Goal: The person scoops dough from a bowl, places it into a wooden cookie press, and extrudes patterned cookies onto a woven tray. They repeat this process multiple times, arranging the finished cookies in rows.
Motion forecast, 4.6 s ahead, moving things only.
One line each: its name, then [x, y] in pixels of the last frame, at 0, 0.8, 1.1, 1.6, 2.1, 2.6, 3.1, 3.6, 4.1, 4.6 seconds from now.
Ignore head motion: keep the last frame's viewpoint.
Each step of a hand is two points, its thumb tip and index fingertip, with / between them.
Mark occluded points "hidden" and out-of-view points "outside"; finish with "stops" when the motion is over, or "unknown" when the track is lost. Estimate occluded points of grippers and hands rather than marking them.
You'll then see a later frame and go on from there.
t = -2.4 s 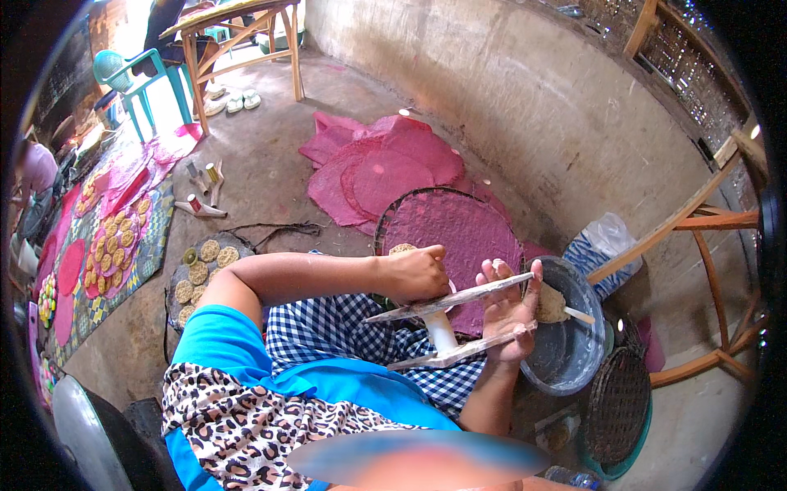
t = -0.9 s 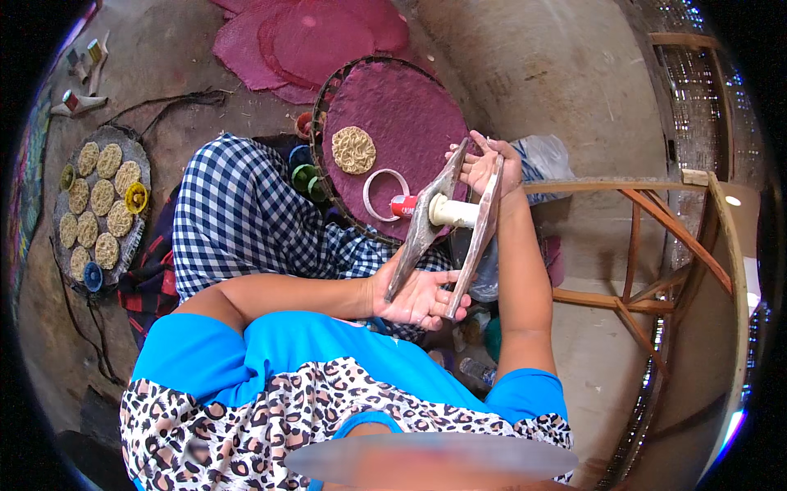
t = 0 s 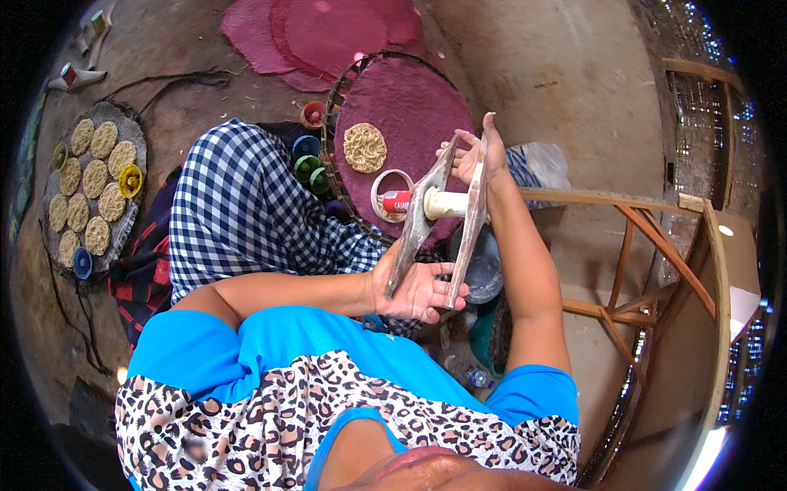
wooden press half with red can barrel: [419, 205] [432, 214] [432, 215] [435, 195] [466, 196] [499, 237] [500, 248] [497, 261] [491, 264] [491, 266]
wooden press plunger with white piston: [467, 207] [469, 221] [466, 222] [475, 194] [506, 217] [523, 274] [517, 287] [513, 299] [508, 301] [504, 306]
white plastic ring mold: [392, 195] [392, 195] [392, 195] [392, 195] [392, 195] [392, 195] [392, 195] [390, 195] [397, 195] [436, 209]
left hand: [419, 226]/[467, 269] [426, 237]/[457, 280] [419, 232]/[448, 282] [434, 225]/[453, 270] [454, 219]/[495, 277] [475, 254]/[496, 322] [472, 260]/[485, 332] [470, 266]/[478, 338] [465, 268]/[474, 340] [465, 268]/[469, 338]
right hand: [493, 113]/[458, 133] [498, 126]/[475, 146] [498, 126]/[473, 145] [426, 208]/[432, 172] [370, 239]/[393, 200] [379, 219]/[404, 185] [392, 223]/[415, 196] [375, 225]/[429, 180] [377, 218]/[448, 179] [419, 226]/[465, 196]

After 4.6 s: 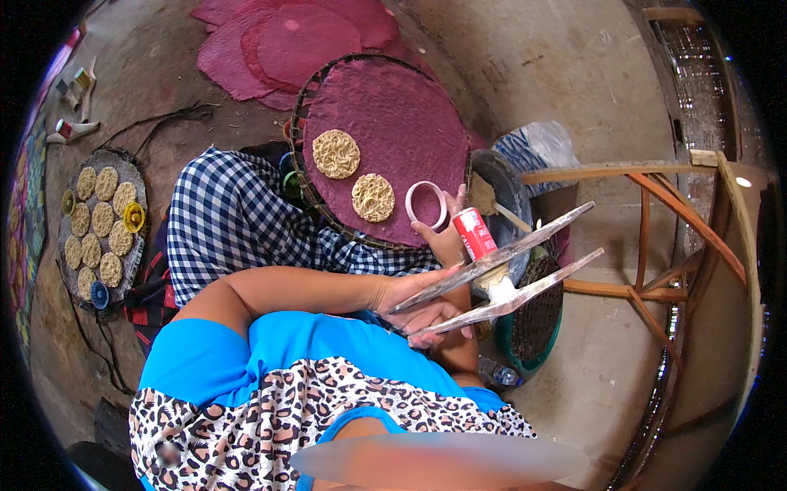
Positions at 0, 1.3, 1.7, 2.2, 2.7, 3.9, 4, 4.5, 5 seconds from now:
wooden press half with red can barrel: [484, 258] [486, 282] [486, 266] [384, 180] [371, 177] [379, 171] [379, 181] [347, 152] [163, 100]
wooden press plunger with white piston: [504, 300] [485, 310] [498, 305] [429, 185] [410, 169] [403, 169] [403, 179] [367, 138] [163, 87]
white plastic ring mold: [425, 205] [338, 176] stops
left hand: [456, 263]/[469, 338] [302, 106]/[293, 109] [348, 100]/[361, 96] [393, 205]/[447, 261] [388, 198]/[413, 233] [387, 202]/[406, 241] [386, 211]/[406, 253] [378, 205]/[364, 234] [196, 114]/[195, 134]
right hand: [412, 225]/[457, 187] [539, 293]/[556, 263] [578, 282]/[590, 230] [429, 86]/[407, 82] [376, 84]/[380, 95] [376, 78]/[385, 87] [375, 82]/[383, 91] [399, 124]/[357, 130] [334, 190]/[345, 153]

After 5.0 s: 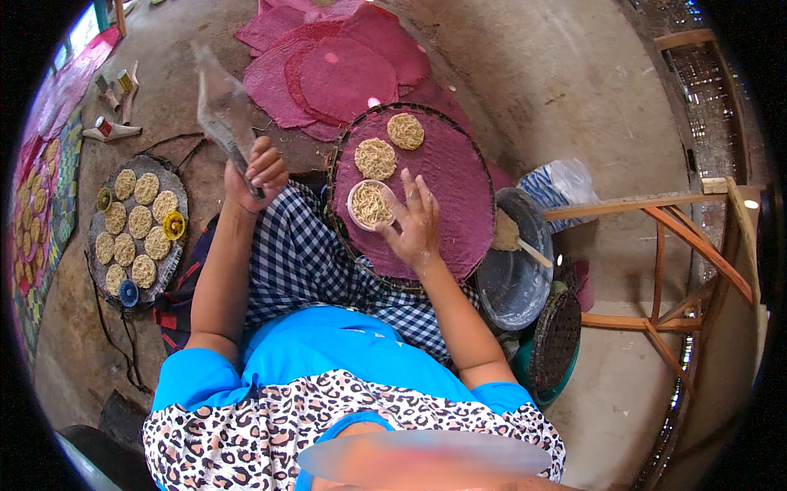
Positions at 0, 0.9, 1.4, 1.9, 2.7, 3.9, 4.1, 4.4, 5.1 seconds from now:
wooden press half with red can barrel: [221, 120] [223, 121] [230, 118] [434, 238] [477, 295] [437, 211] [457, 202] [450, 182] [490, 128]
wooden press plunger with white piston: [221, 108] [228, 112] [238, 109] [507, 272] [575, 411] [573, 288] [586, 284] [582, 280] [554, 273]
white plastic ring mold: [370, 205] [369, 205] [409, 243] [417, 220] stops
round woven tray with pink liner: [412, 194] [412, 194] [412, 194] [412, 194] [406, 178] [404, 184] stops
left hand: [252, 138]/[251, 157] [251, 142]/[248, 155] [255, 141]/[253, 158] [396, 255]/[399, 291] [346, 161]/[323, 143] [451, 206]/[460, 190] [462, 201]/[475, 186] [448, 178]/[458, 164] [505, 137]/[511, 136]
right hand: [376, 222]/[386, 189] [356, 234]/[408, 179] [392, 263]/[446, 219] [529, 277]/[506, 220] [549, 305]/[533, 282] [455, 258]/[464, 233] [471, 249]/[460, 239] [476, 251]/[464, 241] [487, 233]/[459, 222]

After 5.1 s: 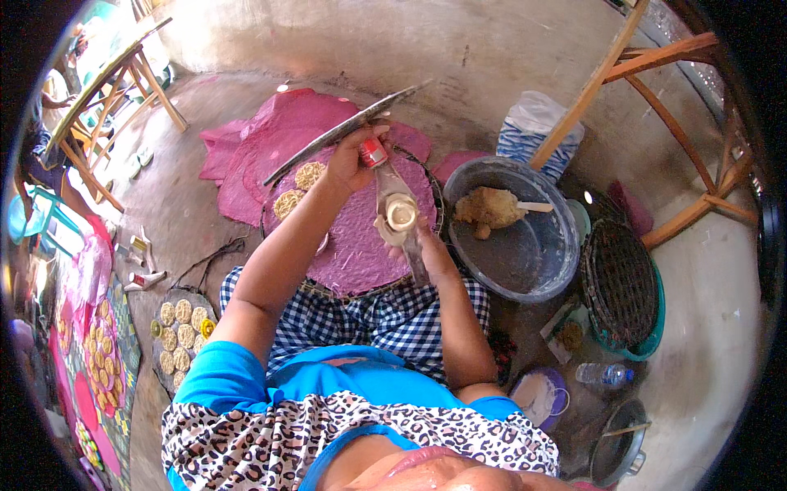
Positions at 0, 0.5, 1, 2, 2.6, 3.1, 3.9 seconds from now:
wooden press half with red can barrel: [354, 133] [277, 139] [271, 136] [426, 126] [128, 222] [149, 244] [202, 240]
wooden press plunger with white piston: [398, 215] [239, 261] stops
small lump of dough: [482, 231] [482, 231] [482, 231] [482, 231] [479, 237] [498, 241] [491, 231]
left hand: [370, 129]/[380, 123] [307, 123]/[301, 114] [310, 119]/[302, 106] [456, 155]/[452, 116] [132, 254]/[140, 202] [152, 262]/[153, 219] [224, 238]/[217, 218]
right hand: [424, 218]/[402, 224] [381, 248]/[384, 234] [376, 255]/[376, 248] [567, 186]/[555, 179] [484, 228]/[495, 229] [496, 227]/[494, 235] [520, 211]/[497, 216]

